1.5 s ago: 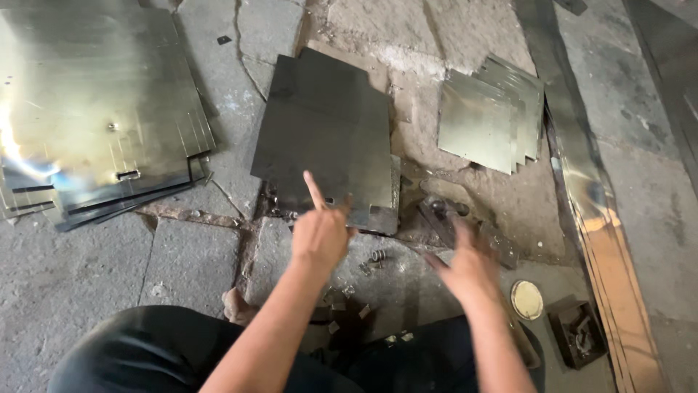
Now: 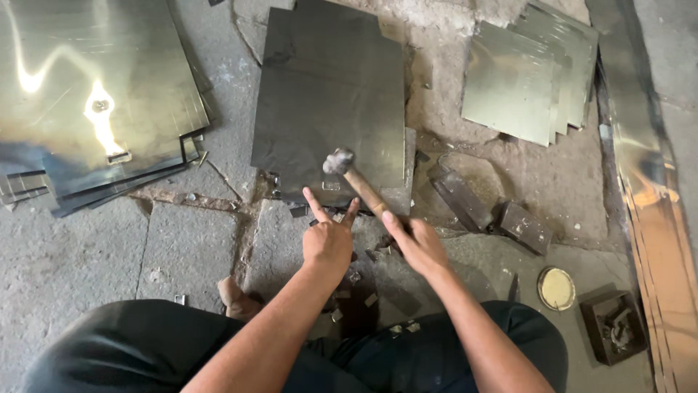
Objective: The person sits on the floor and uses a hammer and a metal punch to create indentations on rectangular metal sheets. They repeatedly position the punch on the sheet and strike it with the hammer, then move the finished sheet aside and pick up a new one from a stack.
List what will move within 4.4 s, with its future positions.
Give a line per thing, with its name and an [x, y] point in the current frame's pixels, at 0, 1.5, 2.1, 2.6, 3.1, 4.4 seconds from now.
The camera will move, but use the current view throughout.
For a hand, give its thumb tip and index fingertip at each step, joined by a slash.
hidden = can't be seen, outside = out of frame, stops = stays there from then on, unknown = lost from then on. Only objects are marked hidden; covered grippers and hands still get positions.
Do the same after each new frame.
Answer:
ball-peen hammer with wooden handle: [380, 207] [394, 212] [394, 207] [381, 214] [479, 206] [480, 242]
left hand: [331, 236]/[354, 194] [337, 241]/[354, 192] [347, 256]/[354, 196] [333, 239]/[355, 200] [346, 249]/[349, 186] [319, 154]/[330, 157]
right hand: [388, 219]/[398, 242] [400, 221]/[406, 243] [397, 217]/[405, 244] [384, 222]/[388, 230] [476, 218]/[482, 241] [344, 172]/[352, 172]

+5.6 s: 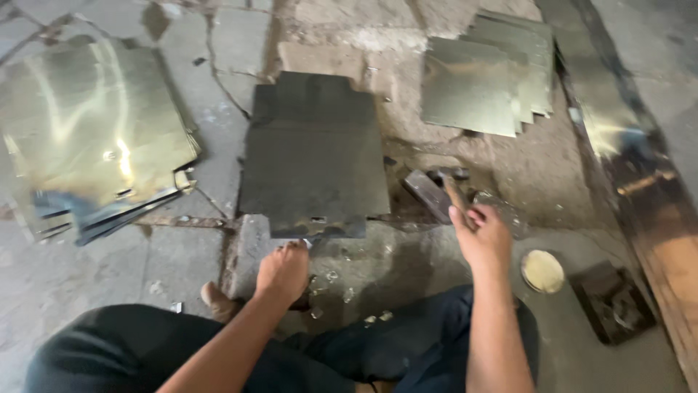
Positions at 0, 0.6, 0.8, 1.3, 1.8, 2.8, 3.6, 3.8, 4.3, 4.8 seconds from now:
ball-peen hammer with wooden handle: [460, 205] [453, 204] [442, 198] [430, 191] [433, 194] [311, 138] [323, 79] [368, 169] [427, 232] [424, 239]
large metal sheet with notched corners: [314, 155] [314, 155] [314, 155] [314, 155] [314, 155] [314, 155] [314, 155] [314, 155] [309, 135] [318, 148]
thin metal punch: [302, 246] [332, 149] [308, 121] [315, 133] [315, 138] [325, 142] [313, 140] [275, 127] [272, 202] [289, 227]
left hand: [306, 260]/[301, 251] [322, 171]/[311, 141] [313, 130]/[307, 119] [321, 143]/[312, 139] [322, 147]/[313, 143] [323, 148]/[327, 144] [315, 144]/[314, 143] [293, 125]/[297, 143] [295, 193]/[294, 214] [309, 217]/[311, 233]
right hand: [453, 212]/[476, 205] [440, 220]/[466, 218] [436, 218]/[469, 203] [433, 216]/[476, 204] [437, 222]/[478, 202] [366, 181]/[370, 212] [414, 165]/[394, 192] [419, 224]/[400, 247] [425, 235]/[423, 257] [420, 239]/[423, 259]

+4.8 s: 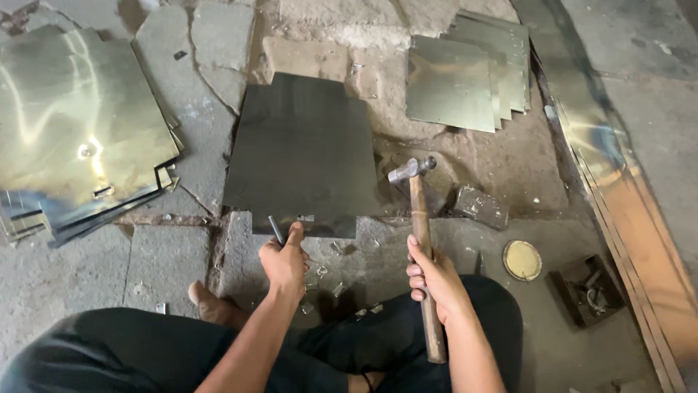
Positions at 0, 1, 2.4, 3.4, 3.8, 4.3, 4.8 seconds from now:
ball-peen hammer with wooden handle: [422, 240] [400, 219] [298, 129] hidden hidden hidden hidden
thin metal punch: [278, 233] [315, 152] [306, 160] [303, 150] [312, 218] hidden hidden
left hand: [299, 222]/[301, 238] [328, 160]/[322, 154] [311, 167]/[312, 161] [317, 149]/[311, 160] [319, 238]/[316, 223] outside [250, 179]/[265, 189]
right hand: [410, 241]/[412, 259] [402, 243]/[409, 260] [379, 207]/[376, 236] [316, 186]/[334, 199] [321, 197]/[341, 201] [289, 177]/[314, 173] [287, 165]/[316, 149]

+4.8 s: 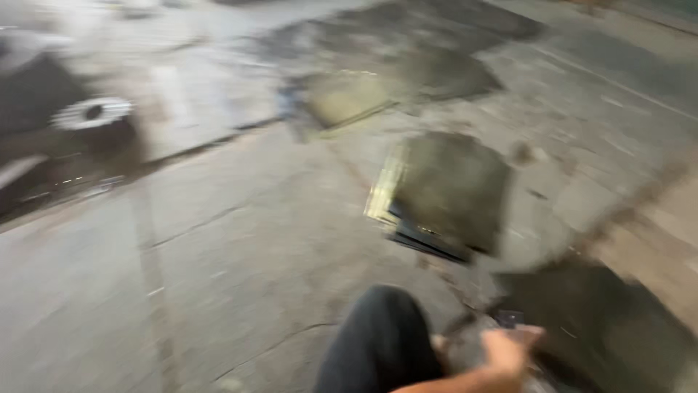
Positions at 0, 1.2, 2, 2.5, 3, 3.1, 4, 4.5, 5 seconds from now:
large metal sheet with notched corners: [600, 333] [600, 333] [559, 322] [517, 197] [428, 179] stops
thin metal punch: hidden hidden [470, 286] [441, 157] [537, 330] [553, 375] outside outside outside
left hand: [533, 300]/[534, 317] [524, 390]/[542, 355] [495, 300]/[478, 300] [464, 172]/[455, 176] [537, 331]/[526, 330] [544, 380]/[530, 369] outside outside outside/[478, 389]
right hand: [569, 316]/[606, 327] outside outside outside outside outside outside outside outside

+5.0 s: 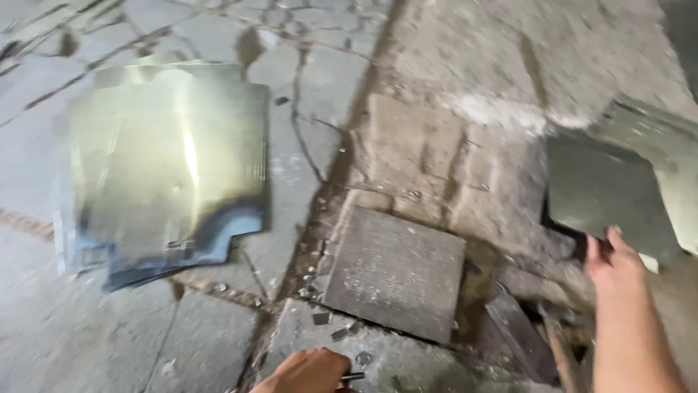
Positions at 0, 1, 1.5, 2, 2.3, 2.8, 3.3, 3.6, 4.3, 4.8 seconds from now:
ball-peen hammer with wooden handle: [561, 355] [561, 355] [561, 355] [561, 355] [561, 355] [561, 355] [561, 355] [561, 355] [561, 355] outside
thin metal punch: [349, 377] [308, 329] [280, 297] outside outside [159, 297] [288, 281] [296, 253] [322, 300] outside
small rectangular metal sheet: [609, 196] [393, 345] [384, 330] [138, 253] [91, 162] [301, 249] [382, 267] [391, 258] [399, 264] [393, 250]
rectangular metal sheet with blue-tinted edge: hidden [301, 320] [295, 329] [414, 296] [309, 266] [197, 254] stops
left hand: [340, 387]/[328, 380] [279, 264]/[285, 293] [299, 296]/[283, 301] [38, 295]/[62, 311] outside/[20, 303] [218, 266]/[228, 279] [313, 269]/[309, 283] [321, 264]/[313, 242] [337, 301]/[327, 303] outside/[340, 373]
right hand: [616, 226]/[616, 222] [510, 329]/[504, 316] [479, 322]/[469, 310] [479, 309]/[472, 298] [377, 260]/[372, 251] [462, 319]/[442, 305] [487, 330]/[476, 315] [450, 339]/[448, 319] [458, 375]/[471, 330] outside

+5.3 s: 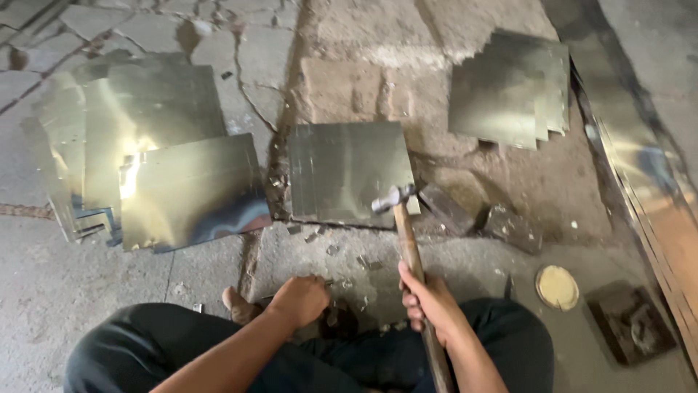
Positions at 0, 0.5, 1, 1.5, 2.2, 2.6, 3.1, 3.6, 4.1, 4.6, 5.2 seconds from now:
ball-peen hammer with wooden handle: [414, 267] [388, 262] [373, 263] [376, 265] [379, 183] [354, 218] [356, 239] [375, 250] [380, 254] stops
thick dark metal punch: [296, 244] [284, 175] [291, 188] [288, 188] [289, 191] [286, 187] [286, 189] [297, 180] [316, 270] stops
left hand: [322, 301]/[318, 293] [281, 163]/[291, 166] [317, 203]/[313, 193] [316, 203]/[312, 193] [319, 208]/[314, 196] [319, 204]/[312, 192] [319, 204]/[309, 193] [321, 197]/[314, 187] [324, 229]/[316, 204] [312, 208]/[308, 202] [314, 216]/[306, 216]
right hand: [403, 264]/[405, 287] [377, 267]/[389, 284] [369, 271]/[381, 285] [369, 270]/[384, 282] [396, 226]/[374, 248] [370, 215]/[367, 249] [363, 235]/[367, 267] [378, 242]/[376, 276] [379, 246]/[377, 278] [376, 250]/[379, 282] [373, 249]/[376, 281]

